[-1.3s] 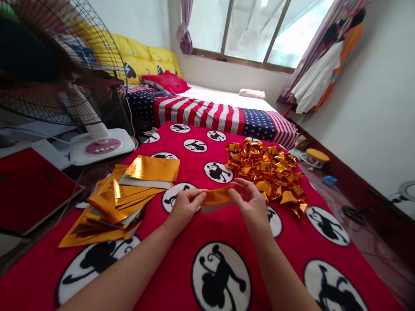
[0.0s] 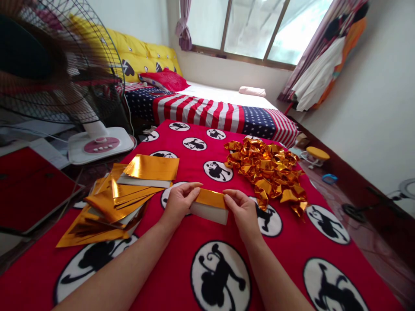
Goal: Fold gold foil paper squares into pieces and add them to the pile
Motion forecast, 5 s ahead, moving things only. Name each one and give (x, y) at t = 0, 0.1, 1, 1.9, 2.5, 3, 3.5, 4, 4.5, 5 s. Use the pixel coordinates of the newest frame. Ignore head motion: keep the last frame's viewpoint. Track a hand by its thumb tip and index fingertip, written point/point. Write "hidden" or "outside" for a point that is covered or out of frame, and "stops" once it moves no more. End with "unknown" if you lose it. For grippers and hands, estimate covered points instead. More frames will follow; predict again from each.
left hand: (203, 189)/(203, 186) (203, 188)/(203, 184) (208, 202)/(206, 183) (203, 191)/(200, 192) (207, 197)/(203, 178) (205, 195)/(199, 176) (206, 196)/(200, 176) (207, 200)/(202, 176) (205, 193)/(205, 188) (204, 191)/(205, 190)
right hand: (225, 195)/(223, 194) (226, 194)/(224, 192) (229, 195)/(228, 193) (226, 195)/(223, 197) (230, 192)/(231, 191) (223, 197)/(224, 188) (224, 198)/(226, 188) (226, 195)/(230, 188) stops

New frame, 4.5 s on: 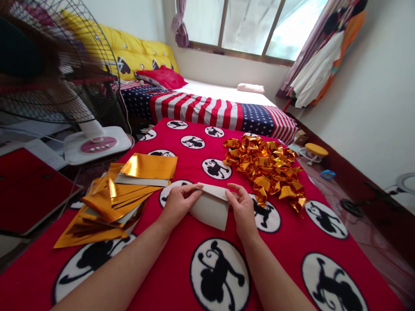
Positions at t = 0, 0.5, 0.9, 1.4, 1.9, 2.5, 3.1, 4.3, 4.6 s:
left hand: (203, 191)/(204, 186) (202, 189)/(203, 188) (199, 185)/(203, 187) (202, 192)/(204, 188) (199, 193)/(204, 190) (196, 197)/(201, 199) (188, 205)/(203, 202) (199, 210)/(206, 210) (201, 209)/(203, 211)
right hand: (227, 190)/(228, 186) (223, 196)/(230, 185) (225, 195)/(229, 184) (225, 194)/(228, 186) (224, 194)/(221, 193) (231, 202)/(218, 199) (227, 215)/(220, 206) (229, 213)/(218, 211) (227, 212)/(222, 213)

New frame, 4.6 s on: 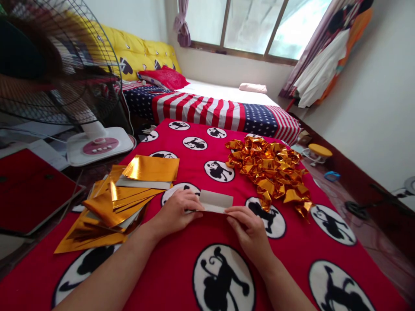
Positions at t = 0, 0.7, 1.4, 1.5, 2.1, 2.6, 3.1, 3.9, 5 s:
left hand: (204, 213)/(206, 215) (203, 203)/(199, 209) (200, 205)/(198, 208) (199, 205)/(198, 208) (198, 206)/(198, 205) (198, 203)/(197, 201) (198, 203)/(199, 203) (199, 203)/(200, 202) (203, 207)/(215, 211)
right hand: (230, 217)/(225, 218) (229, 213)/(231, 217) (232, 212)/(233, 216) (233, 212)/(234, 216) (234, 212)/(234, 218) (235, 211)/(234, 217) (234, 211)/(233, 216) (234, 211)/(233, 217) (234, 212)/(233, 212)

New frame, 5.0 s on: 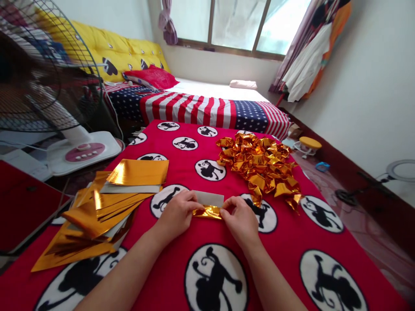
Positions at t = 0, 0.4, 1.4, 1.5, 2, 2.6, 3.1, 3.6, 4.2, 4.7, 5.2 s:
gold foil paper sheet with grey back: (208, 205) (209, 204) (208, 205) (208, 206) (205, 206) (205, 201) (201, 185) (204, 192) (205, 199) (202, 194) (201, 194)
left hand: (193, 208)/(206, 211) (207, 208)/(209, 210) (205, 210)/(209, 211) (204, 212)/(209, 209) (190, 211)/(188, 201) (191, 206)/(186, 207) (193, 192)/(186, 192) (197, 197)/(193, 196) (202, 201)/(200, 202) (194, 193)/(191, 198) (190, 193)/(188, 199)
right hand: (225, 210)/(225, 211) (225, 210)/(222, 210) (178, 250)/(206, 210) (188, 248)/(212, 212) (200, 243)/(215, 211) (214, 218)/(230, 195) (214, 190)/(216, 197) (214, 193)/(215, 198) (205, 203)/(205, 198) (213, 196)/(213, 195) (213, 196)/(213, 200)

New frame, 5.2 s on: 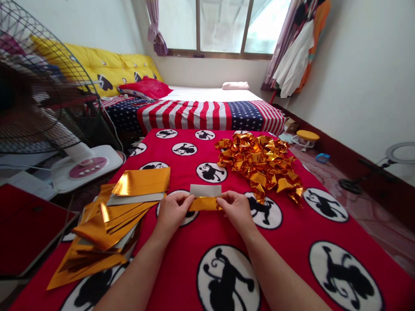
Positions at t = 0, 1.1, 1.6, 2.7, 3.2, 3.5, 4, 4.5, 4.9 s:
gold foil paper sheet with grey back: (205, 197) (203, 198) (205, 197) (204, 198) (207, 199) (211, 203) stops
left hand: (194, 197)/(193, 203) (202, 209)/(206, 210) (198, 204)/(202, 203) (202, 214)/(211, 209) (199, 216)/(212, 208) (199, 219)/(208, 221) (211, 219)/(215, 218) (207, 218)/(212, 221) (206, 216)/(211, 217)
right hand: (217, 198)/(217, 202) (219, 205)/(214, 206) (216, 212)/(216, 213) (210, 231)/(213, 211) (221, 201)/(221, 196) (226, 214)/(224, 209) (223, 208)/(226, 212) (225, 212)/(226, 210) (220, 217)/(211, 221)

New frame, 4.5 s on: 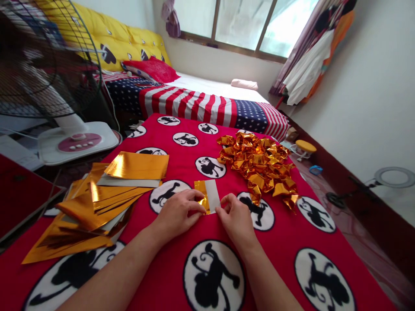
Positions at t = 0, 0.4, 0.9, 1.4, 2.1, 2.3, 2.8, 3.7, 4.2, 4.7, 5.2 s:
left hand: (202, 211)/(206, 215) (201, 210)/(205, 211) (201, 191)/(209, 185) (195, 206)/(206, 207) (200, 205)/(204, 202) (194, 206)/(206, 204) (201, 207)/(205, 209) stops
right hand: (219, 208)/(221, 207) (214, 213)/(205, 216) (213, 216)/(206, 220) (217, 216)/(206, 213) (207, 214)/(207, 204) (208, 211)/(206, 209) (210, 212)/(205, 212) (215, 218)/(214, 224) (215, 217)/(215, 222) (214, 217)/(215, 222) (214, 217)/(212, 213)

